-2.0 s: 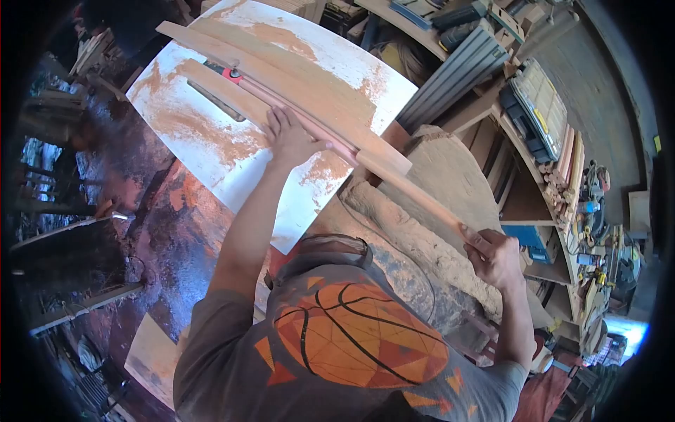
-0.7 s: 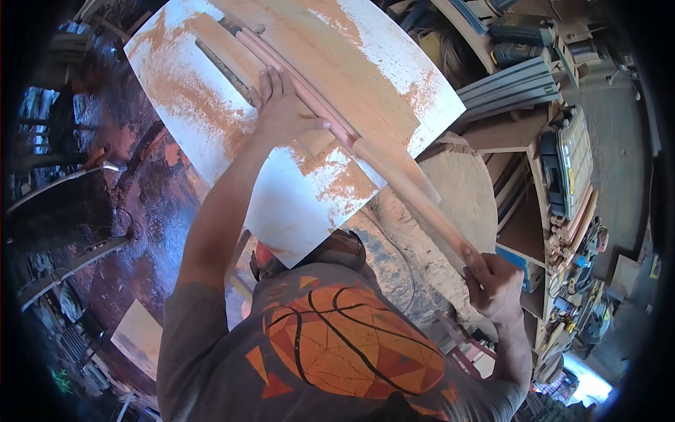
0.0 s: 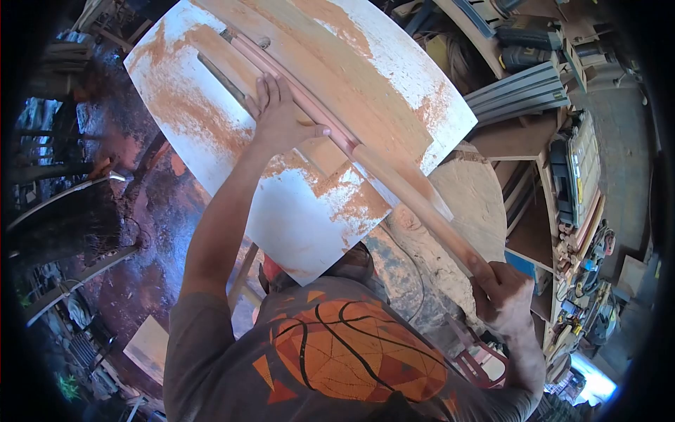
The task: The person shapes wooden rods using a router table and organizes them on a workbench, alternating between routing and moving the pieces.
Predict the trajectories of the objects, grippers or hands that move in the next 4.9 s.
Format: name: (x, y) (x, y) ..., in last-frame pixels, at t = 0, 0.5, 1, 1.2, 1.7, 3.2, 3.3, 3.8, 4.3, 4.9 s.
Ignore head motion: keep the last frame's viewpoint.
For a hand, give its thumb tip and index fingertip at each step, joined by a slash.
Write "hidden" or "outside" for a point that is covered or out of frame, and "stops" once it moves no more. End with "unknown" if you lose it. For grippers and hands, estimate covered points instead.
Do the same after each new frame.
long wooden push stick: (428, 213) (409, 185) (383, 151) (372, 141) (352, 119) (255, 42) (243, 32) outside (489, 130) (495, 172)
pinkish rounded wooden rod: (292, 88) (279, 75) (259, 57) (252, 53) (241, 42) (202, 13) (198, 11) (190, 9) (181, 6) (121, 72)
right hand: (479, 283)/(474, 257) (471, 261)/(461, 231) (453, 231)/(438, 193) (442, 216)/(427, 178) (421, 196)/(402, 151) (301, 75)/(287, 50) (283, 58)/(274, 38) (355, 31)/outside (481, 242)/(500, 219) (485, 284)/(508, 260)

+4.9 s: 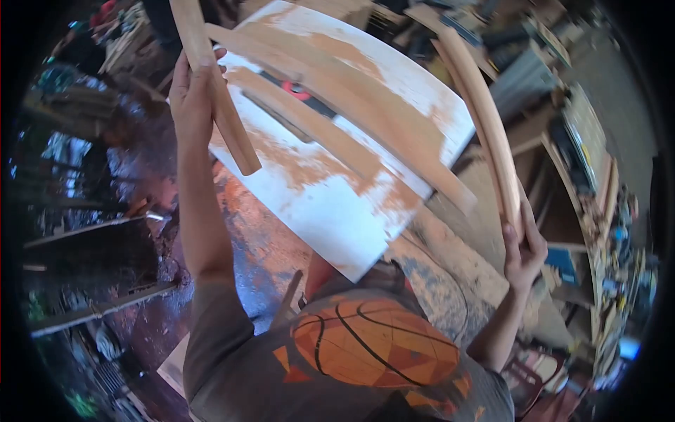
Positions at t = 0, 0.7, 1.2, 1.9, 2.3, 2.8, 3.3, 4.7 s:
long wooden push stick: (489, 132) (526, 233) (511, 274) (498, 252) (481, 223) (471, 208) (457, 193) (416, 155)
pinkish rounded wooden rod: (209, 79) (409, 176) (410, 178) (383, 155) (358, 133) (347, 125) (334, 117) (303, 96)
left hand: (211, 62)/(214, 47) (407, 187)/(416, 160) (428, 196)/(381, 156) (405, 177)/(354, 134) (379, 157)/(328, 115) (368, 149)/(318, 108) (354, 139)/(306, 100) (320, 114)/(277, 82)
right hand: (510, 226)/(523, 202) (518, 302)/(529, 287) (532, 325)/(538, 306) (528, 295)/(529, 278) (519, 272)/(517, 250) (515, 258)/(511, 232) (506, 244)/(499, 217) (471, 201)/(459, 173)

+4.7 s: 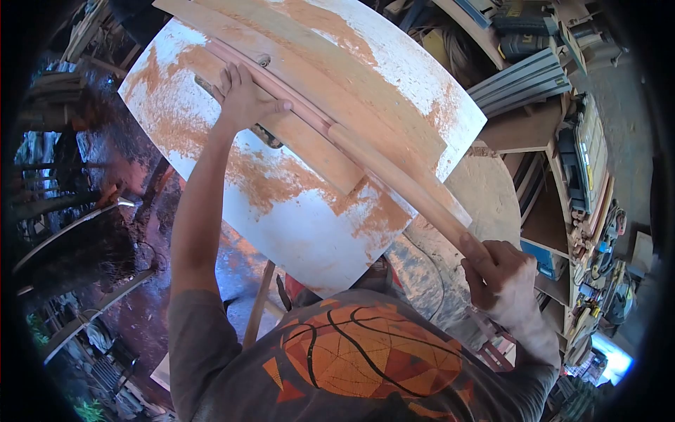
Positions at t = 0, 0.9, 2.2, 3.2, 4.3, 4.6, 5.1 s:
long wooden push stick: (416, 195) (379, 155) (303, 102) outside (553, 264) (530, 319) (557, 296)
pinkish rounded wooden rod: (270, 84) (242, 66) (213, 46) (167, 32) (584, 227) (610, 234) (617, 235)
left hand: (291, 108)/(237, 66) (261, 86)/(215, 50) (227, 63)/(195, 35) (177, 28)/(167, 39) (534, 267)/(539, 240) (605, 234)/(600, 219) (506, 291)/(507, 274)
right hand: (473, 263)/(468, 235) (445, 223)/(433, 191) (377, 156)/(359, 125) (403, 56)/(412, 18) (524, 298)/(531, 294) (504, 343)/(510, 341) (529, 325)/(535, 322)

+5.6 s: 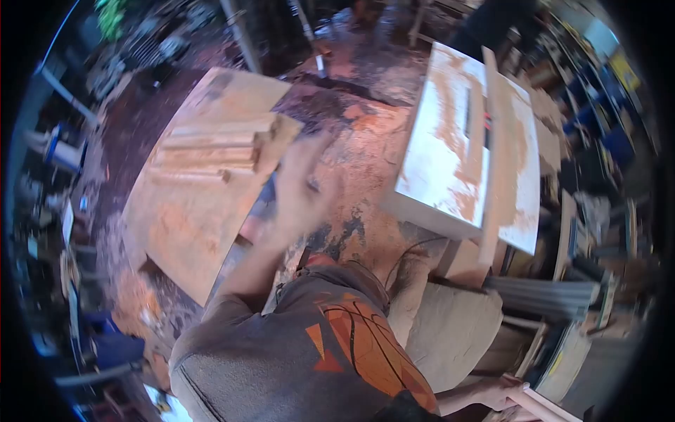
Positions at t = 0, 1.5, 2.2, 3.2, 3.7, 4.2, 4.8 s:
long wooden push stick: (543, 406) (454, 117) (396, 177) (507, 179) (533, 327) (499, 278) (462, 310)
tan squared wooden rod: (216, 129) (224, 122) (332, 128) (454, 169) (471, 202) (486, 202) (492, 199)
left hand: (334, 173)/(324, 141) (223, 123)/(230, 119) (330, 119)/(348, 122) (441, 159)/(447, 168) (471, 206)/(470, 189) (488, 210)/(478, 181) (476, 224)/(483, 183)
right hand: (529, 383)/(530, 383) (419, 197)/(435, 189) (385, 246)/(409, 226) (486, 230)/(506, 221) (495, 333)/(504, 334) (461, 313)/(474, 312) (437, 362)/(457, 352)

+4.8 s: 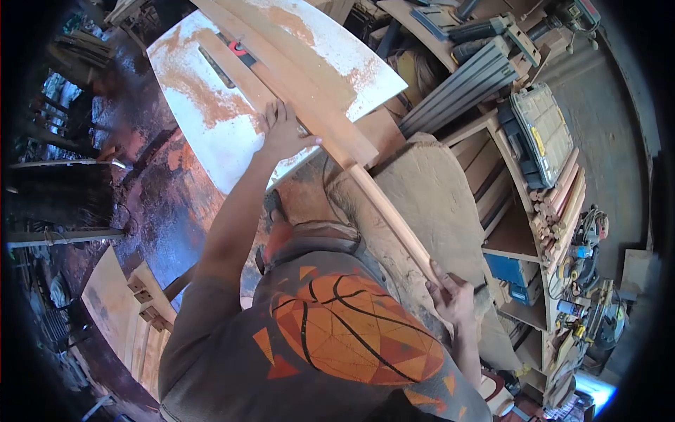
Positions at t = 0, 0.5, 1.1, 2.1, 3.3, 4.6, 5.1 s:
long wooden push stick: (397, 224) (383, 191) (359, 152) (323, 108) (269, 59) (215, 21) outside
tan squared wooden rod: (301, 114) (290, 103) (271, 84) (252, 62) (230, 43) (201, 15) (197, 13)
left hand: (320, 142)/(285, 103) (309, 129)/(273, 88) (288, 109)/(256, 72) (263, 84)/(237, 53) (236, 56)/(219, 33) (216, 24)/(207, 17) (204, 14)/(200, 8)
right hand: (430, 284)/(435, 261) (427, 253)/(422, 225) (411, 210)/(399, 180) (366, 157)/(356, 129) (300, 87)/(294, 69) (231, 33)/(233, 24) outside

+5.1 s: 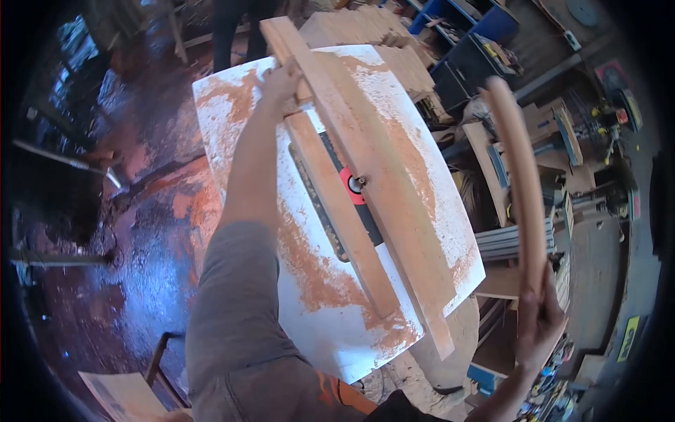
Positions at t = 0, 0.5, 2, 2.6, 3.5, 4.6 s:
long wooden push stick: (526, 190) (548, 303) (459, 392) (459, 381) (461, 370) (454, 346)
tan squared wooden rod: (287, 63) (254, 68) (414, 311) (407, 297) (396, 273) (378, 235)
left hand: (298, 72)/(293, 57) (257, 78)/(247, 75) (416, 339)/(404, 303) (415, 328)/(397, 283) (405, 310)/(385, 256) (390, 279)/(366, 216)
right hand: (530, 295)/(542, 271) (526, 367)/(542, 353) (464, 421)/(472, 412) (470, 411)/(476, 403) (475, 402)/(479, 391) (472, 388)/(475, 373)

